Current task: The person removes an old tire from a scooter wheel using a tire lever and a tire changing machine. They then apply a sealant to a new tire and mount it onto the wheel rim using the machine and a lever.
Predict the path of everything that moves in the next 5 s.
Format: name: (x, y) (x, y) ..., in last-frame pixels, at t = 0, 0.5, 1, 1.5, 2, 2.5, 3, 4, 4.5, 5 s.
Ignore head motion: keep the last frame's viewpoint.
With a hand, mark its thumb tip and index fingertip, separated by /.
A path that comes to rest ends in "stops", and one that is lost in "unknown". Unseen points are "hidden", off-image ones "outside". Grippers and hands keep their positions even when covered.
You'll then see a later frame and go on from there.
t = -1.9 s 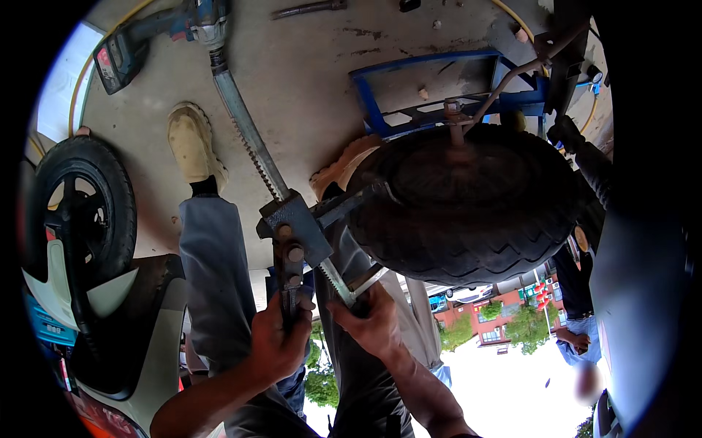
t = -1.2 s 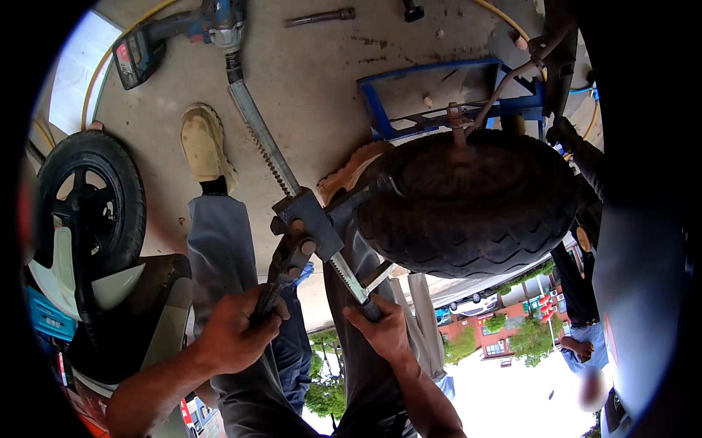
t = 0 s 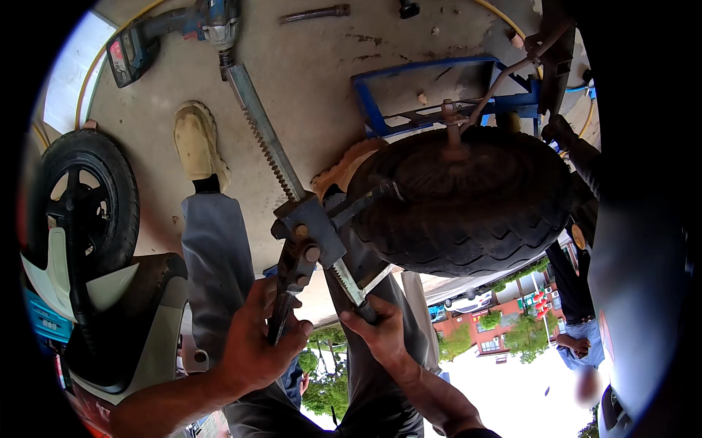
metal ratchet bead breaker tool: (304, 214) (314, 224) (315, 227) (314, 217) (328, 215) (331, 236) (323, 243) (330, 213) (315, 205) (257, 225)
left hand: (305, 327)/(293, 290) (346, 327)/(319, 288) (377, 322)/(354, 288) (357, 312)/(345, 299) (306, 341)/(303, 342) (345, 350)/(344, 334) (381, 318)/(380, 298) (279, 311)/(265, 307) (185, 181)/(193, 156) (152, 193)/(151, 182)
right hand: (340, 313)/(350, 317) (382, 293)/(364, 313) (382, 298)/(369, 311) (384, 286)/(368, 310) (388, 286)/(370, 309) (398, 291)/(379, 317) (394, 288)/(377, 306) (383, 274)/(358, 305) (371, 281)/(347, 303) (320, 306)/(309, 329)

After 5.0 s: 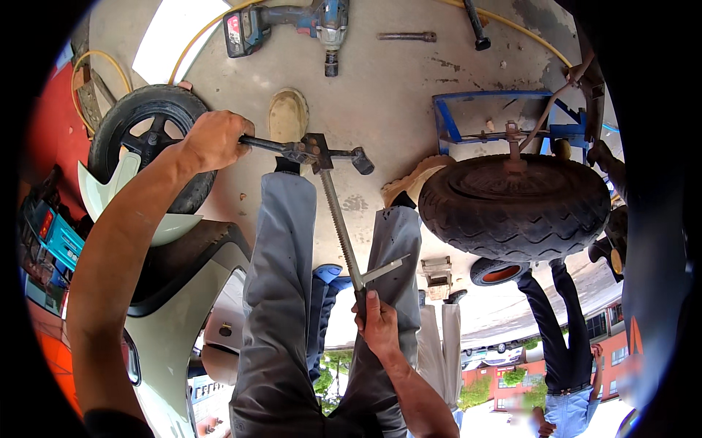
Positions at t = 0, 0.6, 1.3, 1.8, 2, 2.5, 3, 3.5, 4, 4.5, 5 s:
metal ratchet bead breaker tool: (332, 203) (334, 191) (287, 156) (429, 395) stops
left hand: (244, 148)/(244, 140) (341, 199)/(327, 192) (274, 167)/(263, 152) (460, 224)/(454, 148) (474, 212)/(487, 145) (493, 218)/(482, 134) (496, 213)/(487, 123) (496, 207)/(496, 136) (497, 219)/(498, 145) (464, 222)/(441, 151) (503, 229)/(470, 147)
right hand: (373, 289)/(353, 312) (334, 237)/(334, 246) (399, 258)/(403, 243) (446, 265)/(451, 254) (447, 264)/(452, 253) (489, 281)/(498, 271) (539, 228)/(572, 205) (530, 218)/(554, 164) (534, 209)/(552, 166) (559, 214)/(598, 199) (550, 197)/(578, 167)

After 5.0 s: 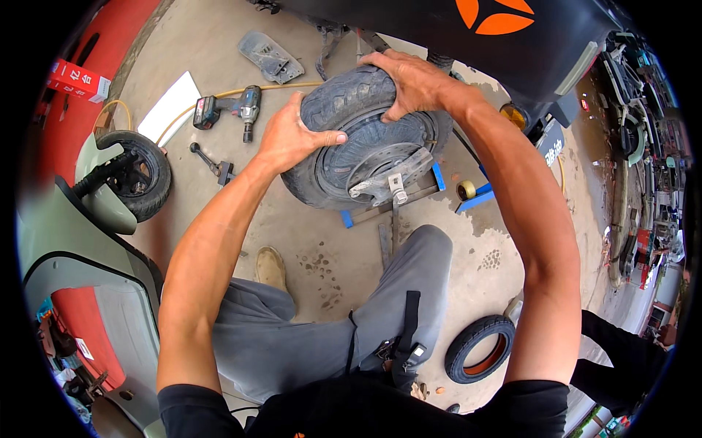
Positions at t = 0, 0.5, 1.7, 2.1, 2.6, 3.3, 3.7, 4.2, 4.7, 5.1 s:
scooter wheel with worn tire: (365, 138) (365, 136) (351, 136) (352, 139) (350, 133) (375, 140) (379, 146) (375, 141) stops
dark steel tire lever: (396, 228) (396, 228) (396, 228) (396, 228) (404, 248) (431, 155) (412, 110) (413, 140) (400, 143) (394, 137)
left hand: (346, 142)/(295, 96) (320, 172)/(289, 141) (329, 143)/(293, 111) (335, 116)/(288, 80) (352, 112)/(299, 79) (351, 117)/(351, 80) (358, 114)/(365, 88) (357, 117)/(356, 78) (352, 119)/(347, 80) (354, 123)/(343, 78)
right hand: (390, 118)/(363, 63) (342, 130)/(291, 102) (395, 133)/(390, 94) (399, 262)/(406, 253) (402, 267)/(402, 262) (482, 216)/(483, 189) (473, 147)/(463, 128) (434, 186)/(434, 155) (421, 176)/(425, 157) (421, 177)/(425, 158)

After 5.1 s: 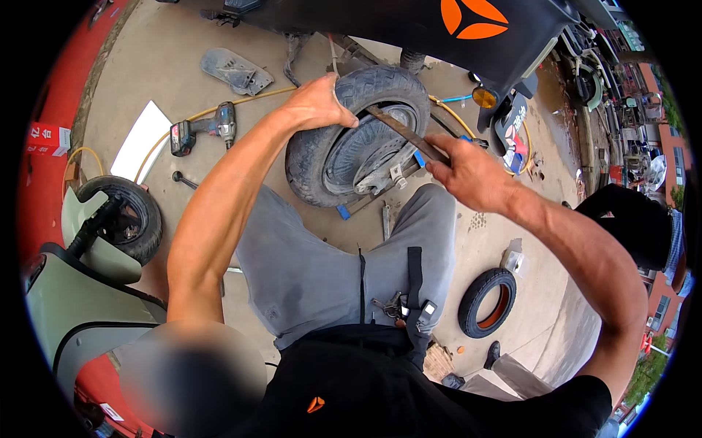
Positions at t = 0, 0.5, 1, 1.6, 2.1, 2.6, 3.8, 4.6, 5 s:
dark steel tire lever: (408, 135) (420, 133) (442, 132) (435, 141) (443, 135) (443, 134) (410, 130) (368, 155) (371, 152)
left hand: (353, 123)/(331, 81) (376, 108)/(344, 55) (322, 180)/(302, 151) (322, 168)/(298, 137) (331, 199)/(304, 169) (328, 189)/(303, 169) (343, 145)/(305, 125) (339, 151)/(308, 131) (338, 155)/(307, 133)
right hand: (429, 163)/(426, 145) (443, 168)/(446, 156) (470, 148)/(462, 149) (451, 154)/(442, 158) (469, 144)/(458, 153) (474, 140)/(465, 152) (422, 162)/(424, 166) (329, 185)/(323, 199) (331, 200)/(339, 207)

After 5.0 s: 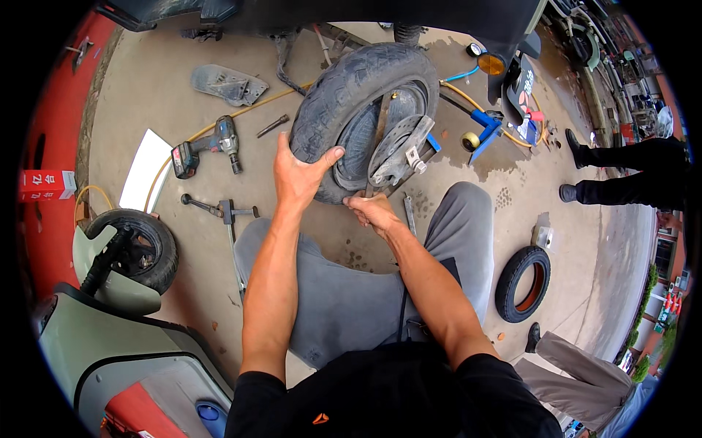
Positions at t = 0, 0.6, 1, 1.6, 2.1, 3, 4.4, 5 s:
scooter wheel with worn tire: (365, 120) (384, 121) (381, 126) (378, 118) (381, 115) (383, 118) (379, 121) (373, 118)
dark steel tire lever: (378, 142) (365, 178) (353, 164) stops
silver tire lever: (410, 216) (410, 216) (410, 216) (410, 216) (406, 205) (463, 230) (503, 169) (472, 77)
left hand: (342, 149)/(306, 133) (361, 126)/(347, 49) (353, 136)/(318, 62) (349, 138)/(312, 68) (350, 140)/(313, 67) (349, 140)/(313, 66) (350, 144)/(304, 78) (354, 148)/(303, 90)
right hand: (345, 200)/(354, 206) (372, 217)/(375, 207) (485, 202)/(483, 198) (403, 225)/(410, 211) (399, 220)/(402, 214) (461, 247)/(454, 242) (512, 190)/(503, 176) (492, 72)/(479, 70)

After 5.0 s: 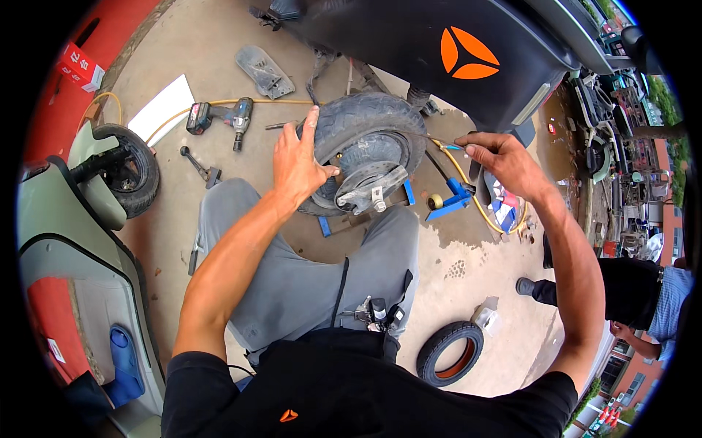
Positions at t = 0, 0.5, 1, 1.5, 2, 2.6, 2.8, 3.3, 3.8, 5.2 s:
silver tire lever: (444, 147) (412, 155) (364, 181) (367, 183) (389, 166) (391, 132) (393, 138) (390, 156) (457, 157) (429, 135)
left hand: (335, 171)/(316, 108) (334, 178)/(310, 118) (328, 176)/(306, 120) (326, 181)/(285, 137) (327, 185)/(278, 153) (326, 185)/(279, 153) (327, 185)/(279, 153) (327, 186)/(279, 153) (333, 161)/(309, 108) (331, 167)/(313, 117)
right hand: (468, 149)/(461, 145) (441, 182)/(438, 170) (353, 214)/(344, 226) (366, 218)/(358, 230) (412, 196)/(423, 199) (431, 128)/(430, 123) (436, 138)/(435, 133) (436, 160)/(444, 156) (474, 164)/(488, 165) (467, 148)/(469, 146)

